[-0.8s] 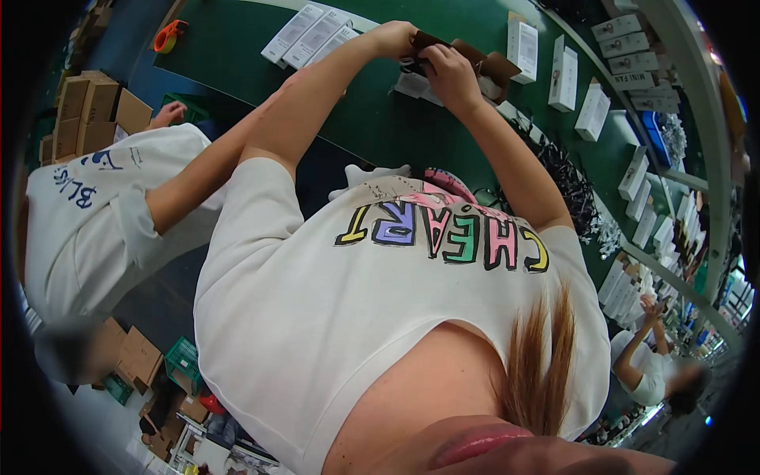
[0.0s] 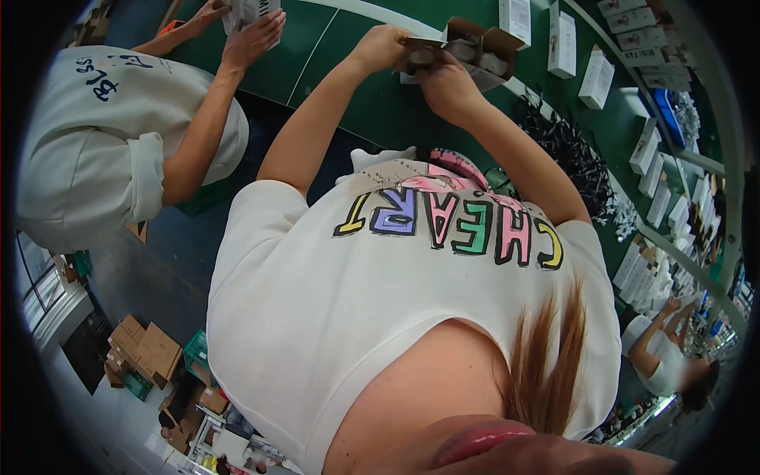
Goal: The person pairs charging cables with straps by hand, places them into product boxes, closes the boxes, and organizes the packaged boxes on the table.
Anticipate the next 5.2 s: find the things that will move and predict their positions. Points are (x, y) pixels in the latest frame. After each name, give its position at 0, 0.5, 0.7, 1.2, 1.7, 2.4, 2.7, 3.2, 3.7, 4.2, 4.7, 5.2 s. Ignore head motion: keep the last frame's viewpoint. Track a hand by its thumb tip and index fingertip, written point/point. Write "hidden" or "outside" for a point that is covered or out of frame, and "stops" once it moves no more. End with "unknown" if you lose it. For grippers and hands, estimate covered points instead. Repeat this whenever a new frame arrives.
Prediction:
white mini fan box: (422, 61) (437, 81) (420, 85) (433, 84) (445, 87) (364, 24) (377, 28) (377, 28) (377, 28) hidden hidden hidden
black strap: hidden hidden hidden hidden hidden (545, 102) (608, 119) (628, 128) (659, 144) (656, 193) (622, 159) (582, 128)
left hand: (409, 52)/(416, 48) (415, 71)/(417, 60) (418, 74)/(412, 53) (432, 93)/(438, 73) (445, 109)/(437, 75) (387, 67)/(377, 39) (415, 86)/(412, 55) (669, 121)/(664, 117) (696, 142)/(692, 143) (642, 193)/(640, 184) (572, 160)/(562, 159) (571, 139)/(591, 125)
right hand: (428, 79)/(417, 65) (449, 100)/(457, 72) (438, 100)/(438, 74) (444, 104)/(449, 77) (464, 114)/(459, 98) (554, 89)/(556, 88) (617, 108)/(616, 108) (737, 227)/(740, 213) (740, 250)/(746, 230) (708, 221)/(714, 203) (600, 227)/(606, 220) (601, 225)/(600, 226)

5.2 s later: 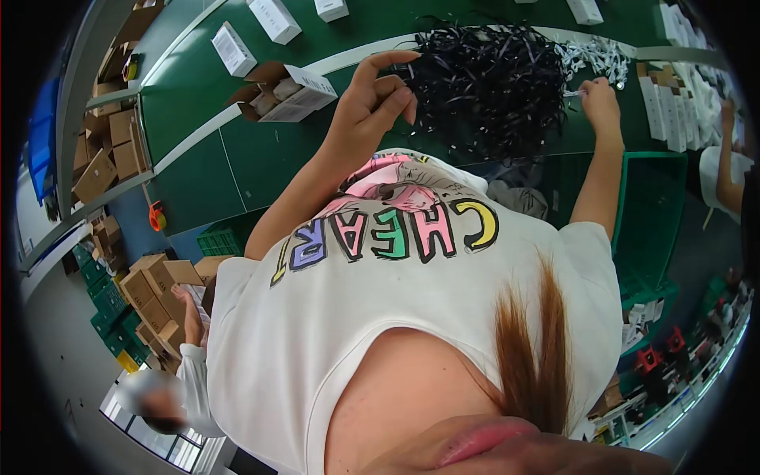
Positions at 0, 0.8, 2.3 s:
black strap: (401, 74) (363, 101) (305, 74)
white charging cable: (574, 94) (366, 96) hidden
left hand: (402, 96)/(409, 58) (360, 123)/(350, 125) (311, 85)/(315, 74)
right hand: (581, 92)/(582, 92) (382, 102)/(363, 98) (329, 81)/(317, 82)

